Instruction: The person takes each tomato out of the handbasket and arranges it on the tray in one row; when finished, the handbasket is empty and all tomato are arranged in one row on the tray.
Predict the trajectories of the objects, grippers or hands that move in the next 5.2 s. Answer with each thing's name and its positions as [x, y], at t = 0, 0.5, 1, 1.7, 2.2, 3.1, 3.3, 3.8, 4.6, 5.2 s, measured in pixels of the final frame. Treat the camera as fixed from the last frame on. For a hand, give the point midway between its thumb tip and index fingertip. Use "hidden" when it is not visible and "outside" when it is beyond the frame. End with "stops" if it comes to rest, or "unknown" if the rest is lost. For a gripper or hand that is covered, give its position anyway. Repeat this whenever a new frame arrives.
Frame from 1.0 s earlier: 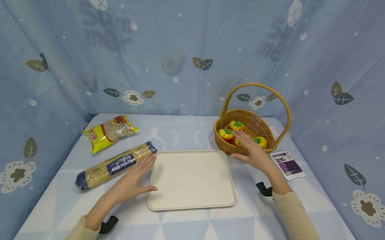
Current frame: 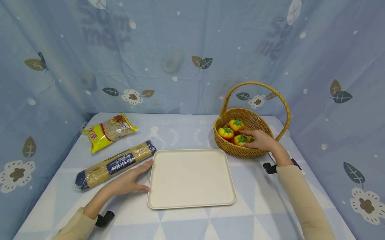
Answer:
yellow-red tomato: [241, 141] [241, 141] [241, 141] [242, 139] [242, 138] [233, 138] [230, 139] [222, 143] [203, 149] [187, 157]
right hand: [240, 139] [239, 140] [239, 140] [240, 138] [240, 136] [232, 137] [229, 139] [220, 143] [202, 150] [185, 157]

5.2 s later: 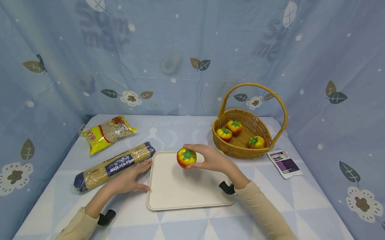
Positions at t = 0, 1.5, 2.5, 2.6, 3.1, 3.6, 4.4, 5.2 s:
yellow-red tomato: [186, 158] [160, 170] stops
right hand: [184, 158] [156, 169] [156, 170] [156, 170] [157, 169] [163, 166] [180, 158] [206, 143]

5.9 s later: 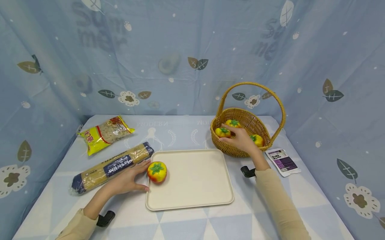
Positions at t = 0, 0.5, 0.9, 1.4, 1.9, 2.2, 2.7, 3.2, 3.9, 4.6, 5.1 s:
yellow-red tomato: [223, 133] [223, 133] [223, 133] [222, 133] [222, 132] [222, 132] [223, 133] [224, 131] [222, 129] [213, 133] [204, 140]
right hand: [219, 133] [223, 131] [222, 131] [221, 132] [220, 132] [220, 133] [221, 133] [222, 131] [221, 128] [213, 133] [205, 140]

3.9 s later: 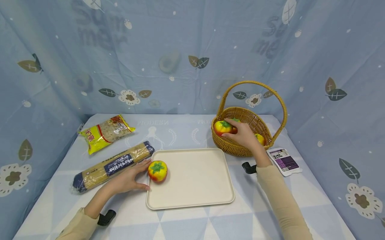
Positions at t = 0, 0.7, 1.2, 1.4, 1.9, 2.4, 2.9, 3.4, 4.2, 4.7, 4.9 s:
yellow-red tomato: [223, 128] [214, 132] [205, 139] [203, 140] [195, 147] [188, 154] [184, 158] [181, 164] [178, 168] stops
right hand: [222, 127] [213, 133] [205, 139] [203, 141] [194, 148] [187, 154] [184, 158] [180, 164] [176, 168] stops

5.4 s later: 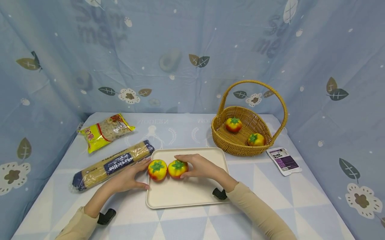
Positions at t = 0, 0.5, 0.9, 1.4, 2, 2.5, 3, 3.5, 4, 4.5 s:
right hand: [176, 168] [178, 165] [181, 162] [192, 153] [213, 143] [234, 138] [247, 133] [249, 133] [249, 133] [252, 135]

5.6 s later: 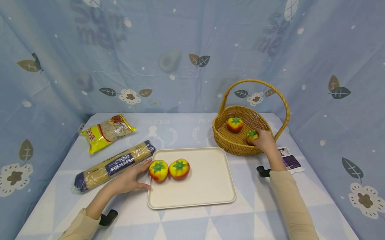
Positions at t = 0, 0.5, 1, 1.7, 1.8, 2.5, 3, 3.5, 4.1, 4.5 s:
yellow-red tomato: [253, 137] [254, 134] [252, 132] [247, 130] [246, 131] [241, 132] [237, 133] [233, 135] [229, 140] [223, 145]
right hand: [252, 134] [253, 132] [250, 129] [245, 129] [244, 129] [239, 131] [235, 132] [231, 136] [227, 140] [221, 145]

